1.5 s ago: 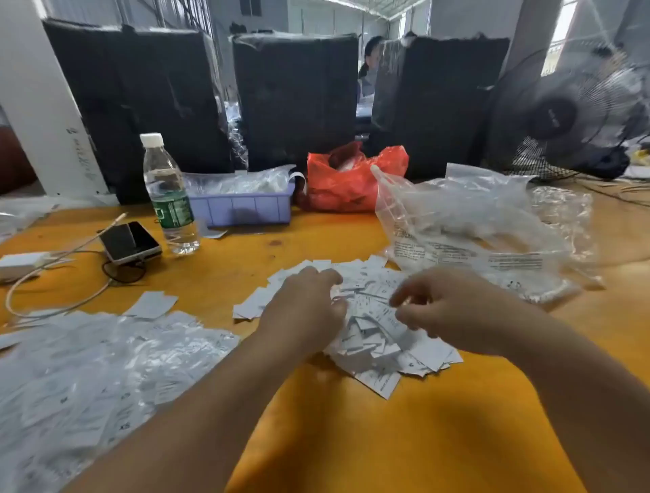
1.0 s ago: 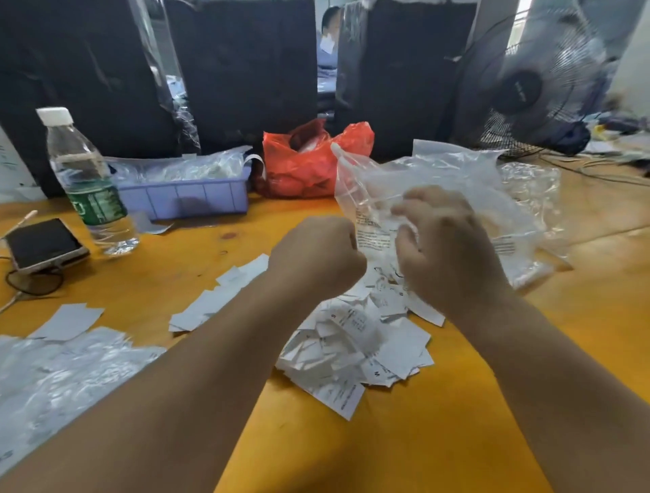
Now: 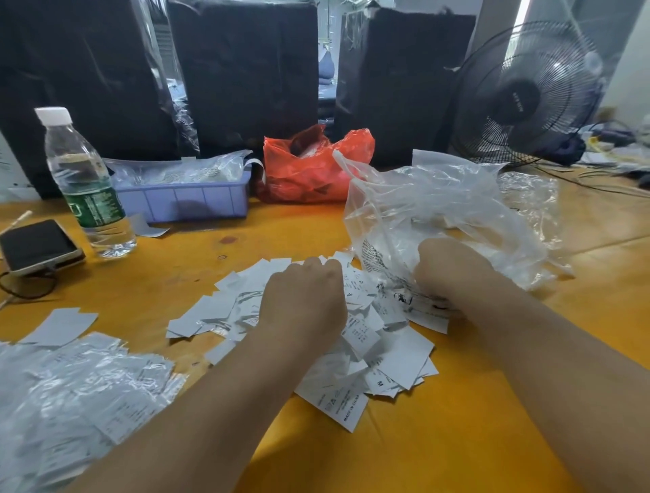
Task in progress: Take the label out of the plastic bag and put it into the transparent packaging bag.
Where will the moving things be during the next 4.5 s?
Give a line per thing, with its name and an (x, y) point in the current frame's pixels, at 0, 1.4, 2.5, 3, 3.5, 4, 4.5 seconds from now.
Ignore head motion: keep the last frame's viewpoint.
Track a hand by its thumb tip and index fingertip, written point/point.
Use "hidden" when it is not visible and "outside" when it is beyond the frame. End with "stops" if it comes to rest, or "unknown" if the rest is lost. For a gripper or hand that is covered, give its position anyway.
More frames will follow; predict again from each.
white size L label: hidden (230, 315) (218, 336) (229, 337) (247, 361) (240, 349) (230, 361)
small transparent packaging bag: hidden (264, 271) (234, 321) (236, 319) (241, 324) (274, 292) (258, 299)
left hand: (325, 277)/(329, 281) (217, 291)/(243, 285) (194, 349)/(194, 332) (207, 344)/(194, 359) (226, 331)/(243, 308) (221, 350)/(236, 356) (233, 353)/(230, 367)
right hand: (433, 269)/(429, 276) (243, 272)/(261, 296) (242, 311)/(242, 320) (226, 331)/(236, 330) (240, 351)/(258, 343) (266, 290)/(270, 299) (260, 296)/(265, 299)

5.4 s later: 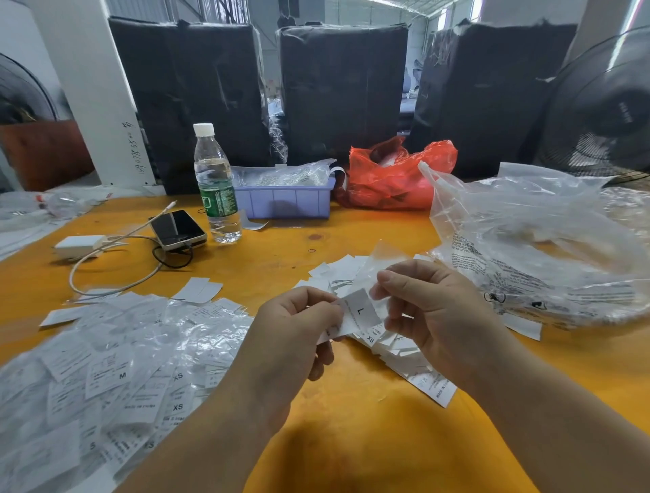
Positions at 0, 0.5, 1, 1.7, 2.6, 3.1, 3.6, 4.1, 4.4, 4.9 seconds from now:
white size L label: (348, 315) (350, 321) (351, 349) (339, 337) (342, 341) (339, 339) (333, 341) (340, 347) stops
small transparent packaging bag: (378, 276) (370, 284) (356, 286) (369, 289) (368, 286) (371, 286) stops
left hand: (337, 315)/(346, 318) (345, 316)/(356, 301) (355, 302)/(362, 319) (350, 302)/(355, 299) (352, 307)/(358, 313) (352, 306)/(353, 310) (342, 304)/(342, 307) (349, 312)/(352, 316) stops
right hand: (378, 281)/(380, 284) (362, 293)/(373, 294) (356, 295)/(364, 303) (368, 295)/(375, 298) (369, 294)/(377, 301) (371, 299)/(376, 301) (359, 312)/(377, 312) (370, 304)/(376, 306) stops

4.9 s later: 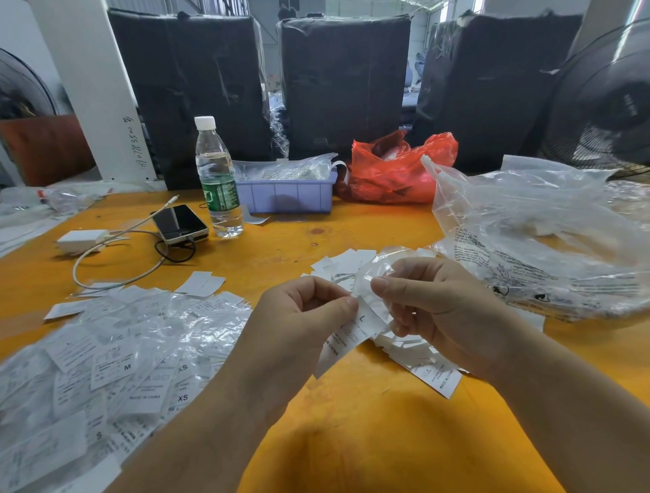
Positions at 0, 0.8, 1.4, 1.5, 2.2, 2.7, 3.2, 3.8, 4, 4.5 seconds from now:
white size L label: (347, 336) (347, 322) (341, 318) (341, 311) (346, 297) (350, 305) (352, 330) (355, 337) (349, 339) (360, 339)
small transparent packaging bag: (379, 280) (377, 280) (371, 276) (372, 276) (396, 264) (358, 292) (347, 315) (334, 285) (341, 284) (345, 291)
left hand: (356, 300)/(359, 306) (346, 287)/(356, 298) (335, 282)/(345, 293) (334, 282)/(343, 290) (334, 287)/(341, 292) (344, 293)/(349, 296) (357, 320)/(366, 274) (346, 290)/(332, 316) (352, 295)/(335, 315) (369, 299)/(342, 277)
right hand: (374, 294)/(383, 299) (371, 298)/(387, 301) (354, 309)/(358, 276) (350, 309)/(355, 275) (362, 295)/(367, 263) (354, 304)/(355, 297) (359, 336)/(363, 328) (365, 309)/(364, 310) (349, 308)/(347, 318) (364, 310)/(366, 319)

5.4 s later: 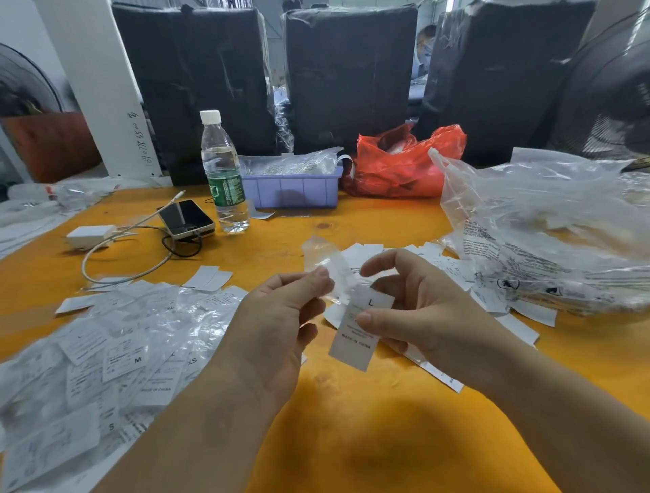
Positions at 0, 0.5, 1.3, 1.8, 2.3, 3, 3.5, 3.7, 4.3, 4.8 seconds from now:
white size L label: (361, 328) (355, 337) (359, 338) (360, 336) (356, 340) (352, 345) (349, 346) (350, 341) (357, 336) (356, 336)
small transparent packaging bag: (329, 266) (335, 260) (349, 265) (337, 262) (339, 270) (336, 272) (331, 269) stops
left hand: (334, 276)/(325, 274) (342, 276)/(329, 270) (358, 284)/(345, 272) (337, 270)/(322, 262) (340, 273)/(324, 264) (337, 272)/(330, 279) (335, 268)/(336, 285) (340, 270)/(347, 287) (334, 261)/(334, 272) (332, 265)/(333, 277)
right hand: (355, 321)/(356, 279) (348, 331)/(351, 273) (354, 327)/(354, 277) (354, 330)/(351, 285) (350, 332)/(346, 283) (349, 343)/(339, 290) (348, 341)/(339, 294) (348, 336)/(340, 289) (350, 328)/(343, 267) (344, 327)/(340, 249)

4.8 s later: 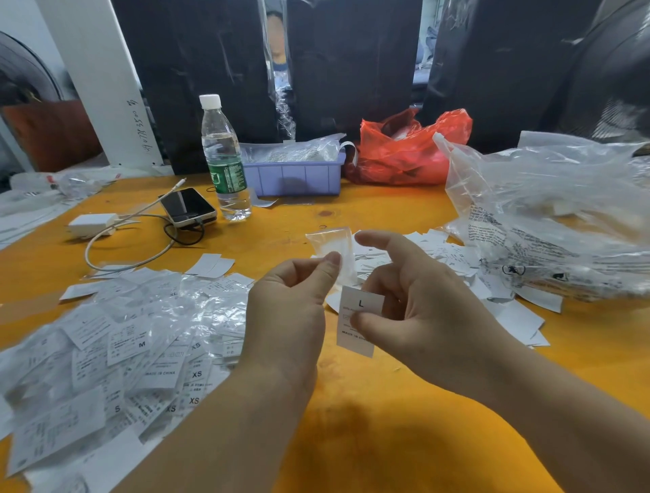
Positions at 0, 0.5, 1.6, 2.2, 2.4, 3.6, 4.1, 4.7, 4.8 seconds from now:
white size L label: (360, 320) (371, 313) (372, 317) (372, 315) (367, 314) (361, 265) (359, 261) stops
small transparent packaging bag: (333, 256) (336, 256) (356, 253) (361, 247) (365, 255) (342, 247) (352, 258) (355, 263) (356, 264)
left hand: (336, 249)/(337, 261) (340, 248)/(337, 260) (361, 254)/(359, 264) (365, 272)/(374, 264) (371, 282)/(371, 260) (364, 270)/(373, 258) (379, 279)/(378, 256) (351, 261)/(354, 256) (345, 254)/(353, 257)
right hand: (347, 312)/(344, 233) (363, 298)/(360, 230) (364, 305)/(361, 239) (368, 310)/(363, 250) (364, 310)/(361, 256) (371, 268)/(377, 288) (377, 268)/(381, 285) (381, 268)/(383, 283) (381, 267)/(388, 282)

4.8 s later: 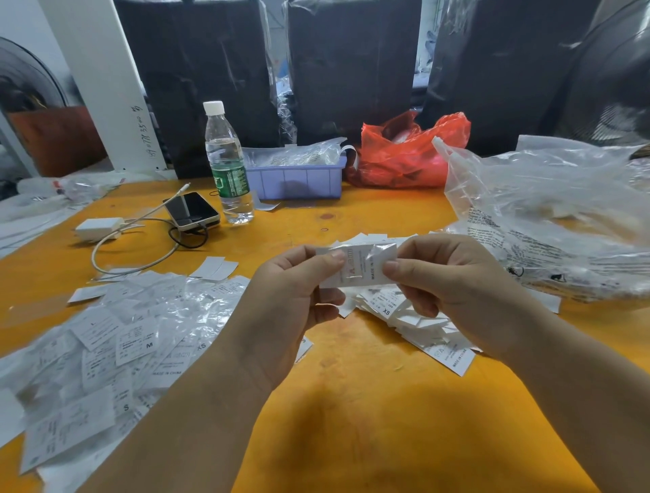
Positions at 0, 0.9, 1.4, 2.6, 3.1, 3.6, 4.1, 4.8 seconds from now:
white size L label: (356, 265) (362, 282) (357, 307) (341, 290) (332, 311) (257, 320) hidden hidden
small transparent packaging bag: (356, 265) (362, 282) (357, 307) (341, 290) (332, 311) (259, 320) hidden hidden
left hand: (346, 256)/(354, 259) (347, 263)/(355, 284) (352, 291)/(352, 305) (333, 285)/(335, 286) (330, 262)/(328, 285) (248, 284)/(260, 291) (375, 303)/(371, 293) (418, 265)/(412, 281)
right hand: (381, 269)/(388, 283) (376, 278)/(380, 292) (372, 280)/(378, 287) (330, 308)/(347, 337) (328, 331)/(338, 352) (376, 286)/(380, 297) (399, 296)/(392, 288) (534, 228)/(512, 235)

